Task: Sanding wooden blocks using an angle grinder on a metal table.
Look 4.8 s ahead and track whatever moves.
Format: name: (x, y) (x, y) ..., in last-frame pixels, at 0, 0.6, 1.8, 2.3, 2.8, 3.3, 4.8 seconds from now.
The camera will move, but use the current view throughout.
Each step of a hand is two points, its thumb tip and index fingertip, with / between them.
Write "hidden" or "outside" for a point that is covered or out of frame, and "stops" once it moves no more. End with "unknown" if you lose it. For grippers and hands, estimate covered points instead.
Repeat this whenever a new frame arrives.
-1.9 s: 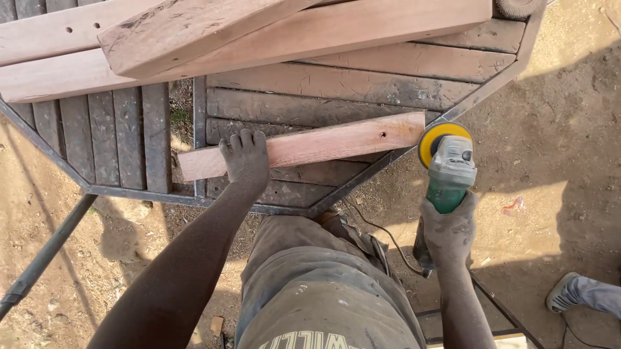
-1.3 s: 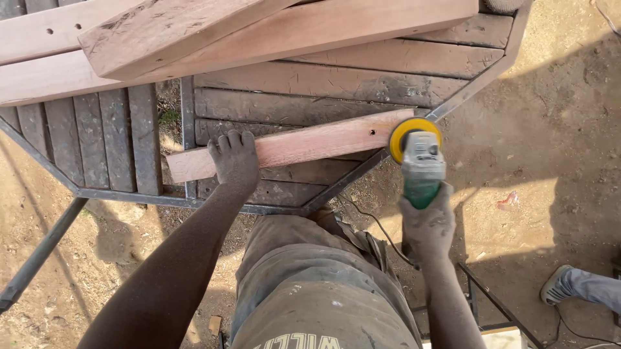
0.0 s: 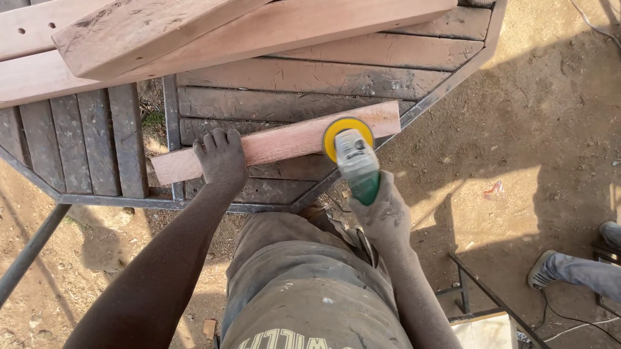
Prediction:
green angle grinder with yellow disc: (360, 173) (339, 172) (435, 151) (267, 163) (319, 167) (196, 189) (314, 199)
short wooden block with drilled holes: (278, 143) (279, 144) (277, 143) (272, 145) (266, 146) (264, 148) (274, 145)
left hand: (237, 161)/(231, 140) (235, 152)/(232, 139) (241, 151)/(232, 136) (191, 186)/(152, 156) (141, 167)/(163, 165) (105, 164)/(158, 164) (176, 180)/(170, 161)
right hand: (354, 200)/(377, 179) (339, 195)/(361, 169) (411, 162)/(444, 160) (258, 191)/(285, 170) (295, 187)/(329, 182) (194, 217)/(218, 187) (293, 218)/(323, 207)

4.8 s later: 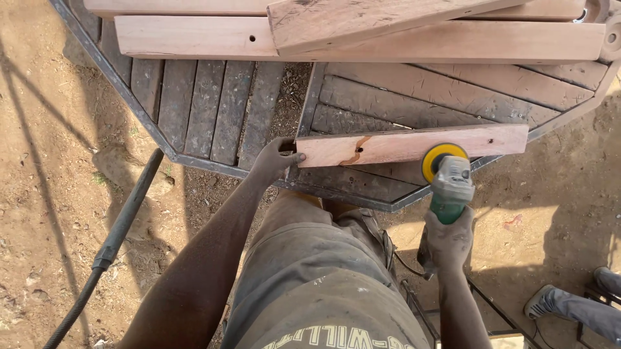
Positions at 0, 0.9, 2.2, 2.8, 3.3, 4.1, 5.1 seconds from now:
green angle grinder with yellow disc: (449, 201) (540, 192) (581, 205) (547, 223) (521, 224) (413, 245) (402, 203)
short wooden block with drilled holes: (412, 145) (402, 143) (411, 145) (410, 174) (442, 166) (429, 165) (409, 172)
left hand: (308, 161)/(293, 142) (302, 152)/(290, 147) (347, 163)/(339, 130) (359, 193)/(361, 163) (392, 185)/(380, 153) (334, 194)/(327, 156) (332, 191)/(325, 157)
right hand: (425, 215)/(454, 209) (512, 202)/(541, 202) (557, 200)/(573, 209) (508, 226)/(528, 226) (508, 235)/(510, 221) (406, 256)/(400, 241) (384, 214)/(407, 215)

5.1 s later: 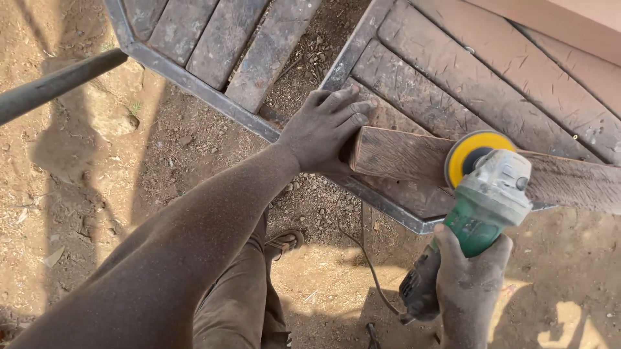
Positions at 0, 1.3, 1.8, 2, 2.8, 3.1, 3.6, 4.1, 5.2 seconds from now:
green angle grinder with yellow disc: (475, 218) (408, 191) (405, 218) (436, 228) (404, 234) (416, 234) (451, 251) (407, 228) (566, 237)
short wooden block with drilled holes: (505, 171) (494, 165) (492, 166) (488, 167) (481, 167) (483, 167) (484, 167) (495, 167) (508, 170)
right hand: (442, 227)/(475, 239) (375, 209)/(422, 206) (371, 232)/(417, 230) (394, 239)/(436, 245) (367, 245)/(415, 242) (378, 247)/(423, 248) (412, 263)/(455, 267) (377, 244)/(422, 240) (518, 236)/(567, 262)

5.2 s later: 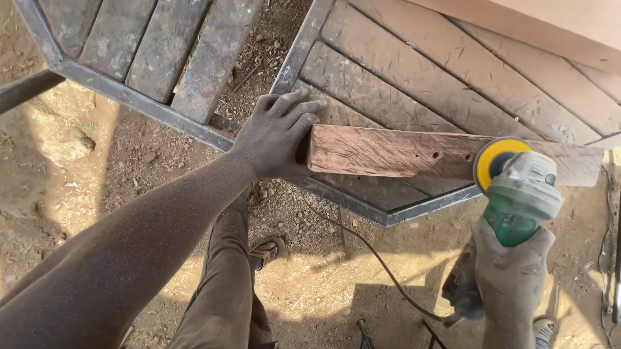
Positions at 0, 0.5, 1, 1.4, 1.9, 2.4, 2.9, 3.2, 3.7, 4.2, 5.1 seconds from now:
green angle grinder with yellow disc: (512, 213) (420, 178) (433, 189) (378, 186) (361, 196) (487, 224) (425, 225) (463, 231) (439, 229) (374, 195) (521, 210)
right hand: (470, 218)/(516, 236) (397, 206)/(441, 187) (399, 205)/(446, 207) (343, 207)/(395, 196) (332, 223)/(386, 203) (444, 230)/(490, 244) (388, 241)/(435, 239) (423, 245)/(469, 250) (402, 243)/(447, 244) (350, 225)/(401, 199) (487, 226)/(534, 226)

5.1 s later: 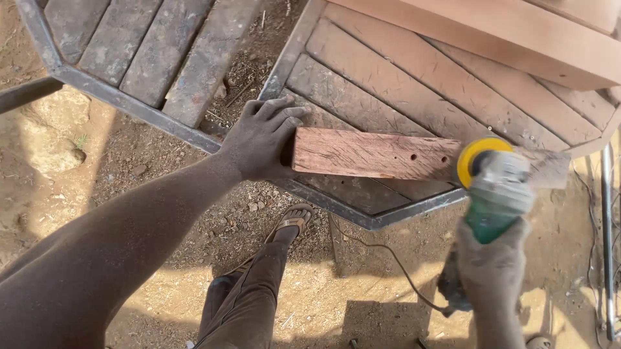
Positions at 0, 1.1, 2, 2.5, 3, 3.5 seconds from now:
green angle grinder with yellow disc: (493, 208) (436, 219) (512, 227) (425, 207) (521, 210) (535, 197)
left hand: (304, 177)/(306, 118) (294, 175)/(301, 115) (295, 174)/(300, 119) (295, 171)/(303, 114) (298, 163)/(305, 114) (297, 171)/(304, 111)
right hand: (463, 224)/(506, 223) (414, 245)/(454, 223) (481, 247)/(522, 243) (418, 235)/(458, 199) (490, 227)/(528, 226) (505, 216)/(543, 212)

